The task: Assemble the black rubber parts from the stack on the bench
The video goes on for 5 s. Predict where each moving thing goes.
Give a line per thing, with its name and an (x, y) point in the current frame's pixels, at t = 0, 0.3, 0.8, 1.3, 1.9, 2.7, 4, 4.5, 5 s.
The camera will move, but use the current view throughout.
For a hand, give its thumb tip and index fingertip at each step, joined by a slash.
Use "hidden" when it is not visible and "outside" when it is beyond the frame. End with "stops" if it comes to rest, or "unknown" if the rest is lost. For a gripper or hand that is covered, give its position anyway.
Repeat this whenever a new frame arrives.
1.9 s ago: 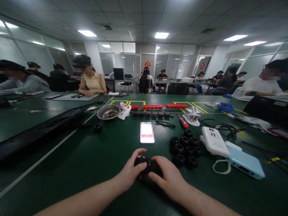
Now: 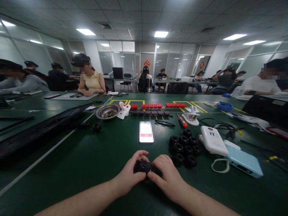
left hand: (147, 173)/(148, 154) (146, 160)/(148, 157) (145, 164)/(146, 152) (147, 167)/(145, 150) (146, 174)/(147, 151) (145, 158)/(145, 152) (146, 157)/(145, 150) (146, 165)/(145, 149) (147, 165)/(145, 150)
right hand: (147, 172)/(154, 174) (146, 180)/(150, 164) (147, 174)/(151, 169) (148, 173)/(152, 168) (147, 174)/(151, 168) (150, 172)/(149, 165) (153, 170)/(148, 156) (150, 174)/(150, 163) (150, 168)/(149, 165)

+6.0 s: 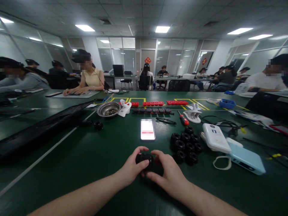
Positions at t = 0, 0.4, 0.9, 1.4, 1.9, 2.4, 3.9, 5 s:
left hand: (149, 160)/(148, 151) (145, 154)/(148, 152) (147, 160)/(147, 148) (149, 165)/(147, 148) (149, 164)/(148, 149) (148, 160)/(148, 150) (148, 161)/(147, 148) (150, 163)/(148, 149)
right hand: (150, 173)/(150, 156) (153, 168)/(150, 155) (151, 170)/(150, 160) (151, 165)/(150, 161) (152, 166)/(151, 158) (151, 172)/(151, 153) (151, 168)/(152, 166) (150, 167)/(151, 156)

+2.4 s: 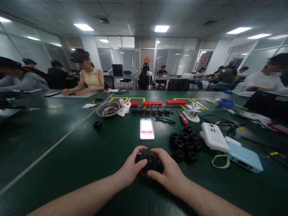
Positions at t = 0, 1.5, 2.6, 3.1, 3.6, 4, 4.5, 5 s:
left hand: (147, 159)/(147, 150) (147, 160)/(146, 147) (149, 162)/(147, 148) (149, 157)/(148, 150) (150, 162)/(150, 155) (151, 166)/(149, 152) (149, 157)/(150, 152) (151, 169)/(149, 146)
right hand: (150, 171)/(150, 152) (150, 167)/(151, 165) (149, 166)/(150, 155) (150, 171)/(149, 158) (147, 173)/(151, 162) (150, 165)/(152, 157) (150, 175)/(146, 158) (151, 162)/(155, 169)

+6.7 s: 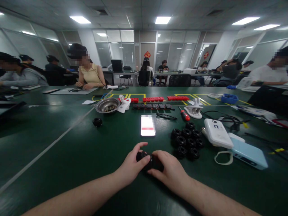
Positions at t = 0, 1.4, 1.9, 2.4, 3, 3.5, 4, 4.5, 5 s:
left hand: (149, 155)/(148, 144) (149, 156)/(147, 143) (149, 160)/(146, 141) (149, 162)/(145, 142) (148, 159)/(146, 142) (149, 156)/(147, 144) (150, 155)/(148, 144) (149, 159)/(147, 143) (149, 160)/(148, 146)
right hand: (150, 171)/(151, 158) (152, 168)/(150, 155) (151, 164)/(151, 162) (152, 159)/(152, 164) (153, 160)/(153, 161) (151, 167)/(151, 153) (151, 168)/(150, 155) (151, 169)/(149, 155) (151, 169)/(150, 160)

